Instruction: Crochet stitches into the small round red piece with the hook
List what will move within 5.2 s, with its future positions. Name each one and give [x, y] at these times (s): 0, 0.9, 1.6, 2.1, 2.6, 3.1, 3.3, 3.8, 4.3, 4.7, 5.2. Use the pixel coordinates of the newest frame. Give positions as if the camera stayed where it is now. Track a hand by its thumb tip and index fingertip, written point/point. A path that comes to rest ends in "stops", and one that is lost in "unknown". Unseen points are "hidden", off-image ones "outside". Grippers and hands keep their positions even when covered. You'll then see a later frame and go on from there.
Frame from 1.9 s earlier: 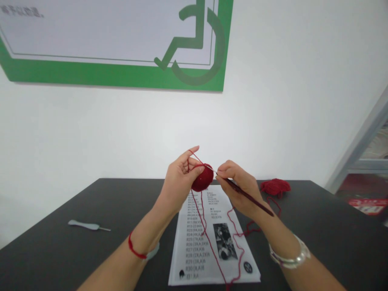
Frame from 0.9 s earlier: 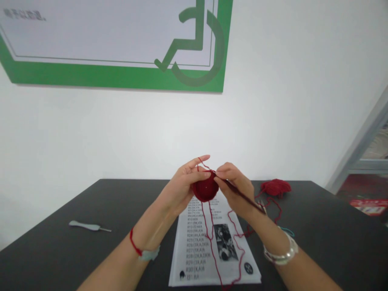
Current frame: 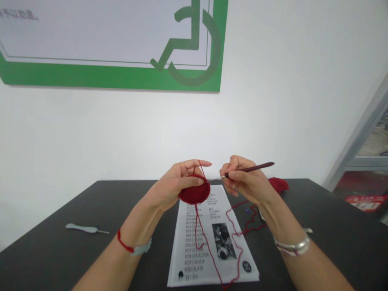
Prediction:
small round red crochet piece: [195, 191] [202, 184] [205, 189] [200, 178] [202, 179] [202, 183] [196, 184] [192, 194] [202, 181] stops
crochet hook with dark red handle: [242, 171] [250, 177] [226, 190] [245, 185] [244, 173] [240, 181] [245, 173] [253, 177] [239, 170] [249, 174] [248, 189]
left hand: [208, 182]/[212, 167] [209, 172]/[207, 159] [213, 175]/[211, 159] [203, 169]/[204, 149] [204, 170]/[204, 151] [208, 171]/[205, 153] [205, 172]/[205, 154] [204, 186]/[211, 169] [211, 173]/[208, 156] [210, 173]/[207, 157] [208, 170]/[204, 156]
right hand: [227, 175]/[233, 176] [223, 173]/[229, 176] [212, 183]/[206, 191] [217, 176]/[220, 180] [220, 172]/[226, 176] [216, 177]/[218, 178] [221, 173]/[227, 173] [229, 183]/[235, 180] [219, 168]/[223, 169] [224, 172]/[230, 174] [218, 178]/[221, 182]

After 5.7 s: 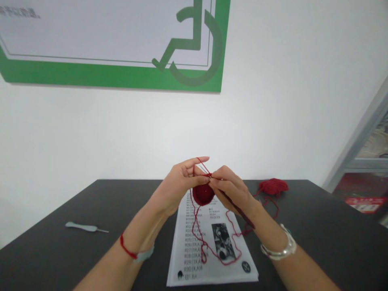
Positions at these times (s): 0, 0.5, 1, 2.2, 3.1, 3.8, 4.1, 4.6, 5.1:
small round red crochet piece: [204, 192] [200, 179] [200, 178] [194, 193] [203, 185] [203, 184] [203, 183] [204, 189] [200, 178]
crochet hook with dark red handle: [232, 203] [243, 179] [247, 176] [254, 178] [242, 169] [253, 179] [250, 193] [230, 199] [244, 184]
left hand: [213, 178]/[211, 159] [205, 167]/[195, 145] [200, 169]/[204, 152] [206, 184]/[211, 167] [213, 175]/[212, 158] [212, 173]/[208, 156] [210, 171]/[206, 157] [214, 177]/[211, 159] [202, 168]/[196, 146]
right hand: [212, 185]/[209, 192] [218, 174]/[222, 178] [221, 174]/[228, 177] [228, 183]/[235, 181] [226, 167]/[230, 171] [223, 174]/[230, 178] [220, 179]/[225, 183] [212, 185]/[207, 192] [218, 177]/[222, 181]

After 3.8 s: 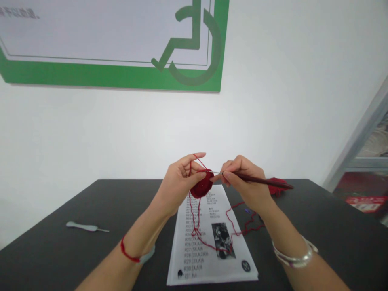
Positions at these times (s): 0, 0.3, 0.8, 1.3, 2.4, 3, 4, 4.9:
small round red crochet piece: [201, 184] [202, 182] [203, 189] [199, 178] [199, 184] [191, 195] [203, 186] [205, 184]
crochet hook with dark red handle: [251, 179] [249, 193] [229, 199] [242, 184] [244, 176] [253, 178] [251, 170] [249, 202]
left hand: [211, 173]/[206, 156] [209, 171]/[204, 157] [213, 176]/[209, 159] [201, 168]/[195, 146] [208, 172]/[205, 155] [205, 187]/[213, 173] [214, 176]/[210, 159] [210, 174]/[209, 159]
right hand: [222, 174]/[228, 178] [219, 178]/[224, 183] [211, 184]/[206, 191] [216, 177]/[221, 181] [220, 174]/[225, 175] [230, 185]/[237, 182] [228, 169]/[236, 174] [225, 182]/[228, 192]

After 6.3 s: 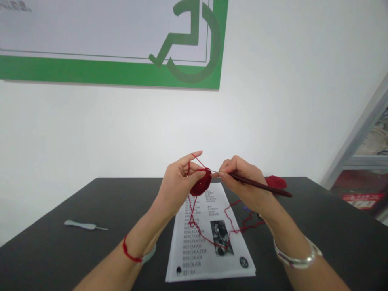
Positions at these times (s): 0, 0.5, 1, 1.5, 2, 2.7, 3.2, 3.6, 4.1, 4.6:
small round red crochet piece: [201, 182] [201, 186] [197, 175] [201, 183] [195, 182] [192, 188] [208, 189] [212, 189] [208, 187] [205, 185]
crochet hook with dark red handle: [250, 183] [221, 198] [240, 191] [224, 194] [246, 174] [242, 171] [238, 174] [242, 169] [239, 172] [240, 168]
left hand: [208, 172]/[203, 153] [209, 174]/[209, 160] [199, 168]/[201, 152] [212, 171]/[207, 153] [205, 170]/[204, 154] [206, 182]/[210, 166] [216, 175]/[213, 161] [213, 173]/[215, 164] [215, 174]/[213, 160] [211, 171]/[207, 155]
right hand: [219, 177]/[223, 181] [209, 182]/[204, 192] [217, 180]/[219, 188] [210, 179]/[211, 183] [221, 172]/[228, 173] [225, 175]/[232, 176] [213, 175]/[215, 173] [222, 177]/[229, 172] [214, 177]/[219, 174] [221, 168]/[229, 169]

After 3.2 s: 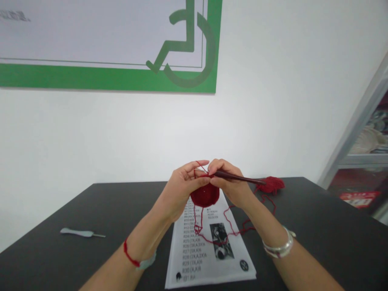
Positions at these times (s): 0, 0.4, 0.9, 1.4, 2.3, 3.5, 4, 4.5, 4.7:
small round red crochet piece: [205, 192] [209, 192] [205, 191] [202, 188] [198, 185] [201, 190] [194, 178] stops
crochet hook with dark red handle: [234, 177] [238, 172] [235, 175] [236, 171] [240, 188] [222, 198] [236, 186] [237, 196] [240, 192]
left hand: [213, 178]/[210, 164] [209, 177]/[211, 168] [212, 178]/[210, 163] [208, 174]/[204, 159] [204, 172]/[198, 159] [207, 176]/[206, 163] [196, 169]/[190, 150] [192, 172]/[199, 157] [192, 173]/[201, 159]
right hand: [209, 178]/[211, 176] [218, 180]/[225, 175] [211, 180]/[216, 177] [218, 171]/[225, 172] [215, 178]/[220, 184] [208, 185]/[205, 194] [211, 177]/[215, 181] [213, 183]/[216, 191] [215, 183]/[219, 190]

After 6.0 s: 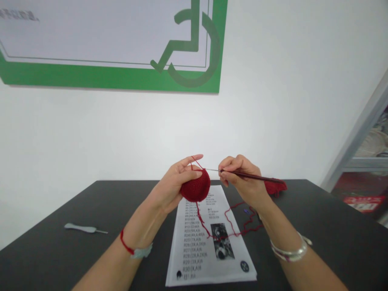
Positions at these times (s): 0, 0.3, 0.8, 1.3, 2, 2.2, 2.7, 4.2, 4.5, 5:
small round red crochet piece: [196, 185] [193, 192] [198, 181] [201, 183] [201, 180] [200, 183] [199, 178] [193, 188] [191, 193] [200, 183]
crochet hook with dark red handle: [244, 175] [250, 174] [237, 169] [248, 173] [235, 200] [234, 193] [223, 196] [246, 177] [250, 177] [237, 169]
left hand: [205, 173]/[204, 156] [206, 181]/[210, 165] [208, 172]/[203, 156] [209, 174]/[203, 157] [206, 171]/[202, 156] [208, 173]/[203, 156] [204, 169]/[196, 150] [204, 176]/[206, 160] [204, 184]/[211, 169] [210, 174]/[208, 160]
right hand: [221, 174]/[228, 174] [227, 180]/[234, 178] [220, 167]/[227, 170] [224, 171]/[231, 173] [214, 179]/[215, 185] [212, 180]/[212, 184] [209, 184]/[206, 193] [223, 178]/[229, 178] [228, 182]/[235, 181] [222, 168]/[227, 171]

